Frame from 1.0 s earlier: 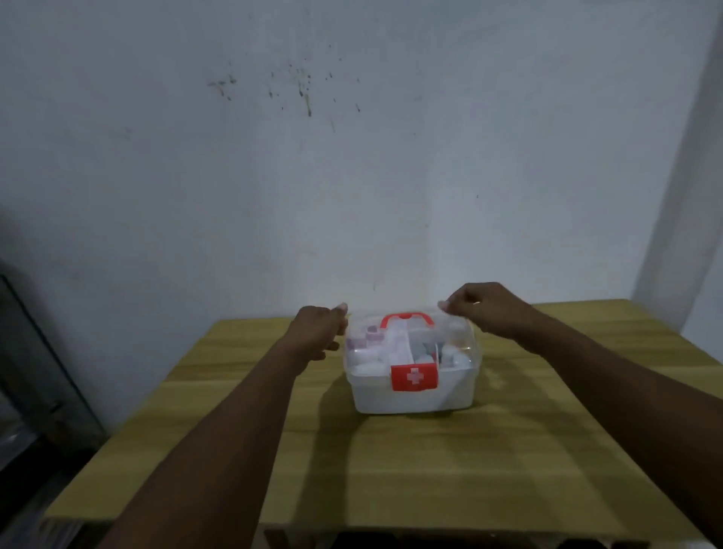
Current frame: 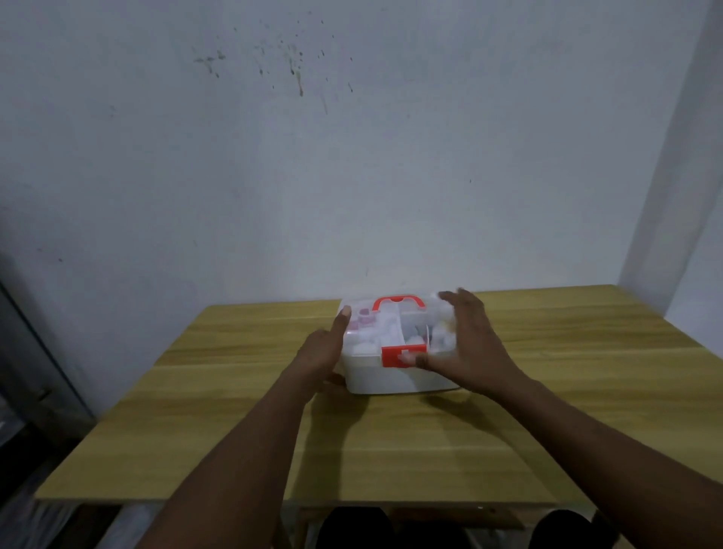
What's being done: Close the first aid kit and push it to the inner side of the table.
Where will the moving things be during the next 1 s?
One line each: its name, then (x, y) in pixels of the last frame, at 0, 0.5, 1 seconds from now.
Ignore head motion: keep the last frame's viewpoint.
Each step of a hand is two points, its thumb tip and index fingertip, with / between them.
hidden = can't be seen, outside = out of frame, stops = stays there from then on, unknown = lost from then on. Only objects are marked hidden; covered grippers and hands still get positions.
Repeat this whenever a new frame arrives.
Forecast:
white first aid kit with clear lid and red handle: (400, 344) (440, 288) (440, 285)
left hand: (348, 308)/(342, 336) (389, 275)/(393, 286) (405, 257)/(401, 283)
right hand: (407, 353)/(442, 297) (480, 274)/(499, 267) (470, 262)/(486, 264)

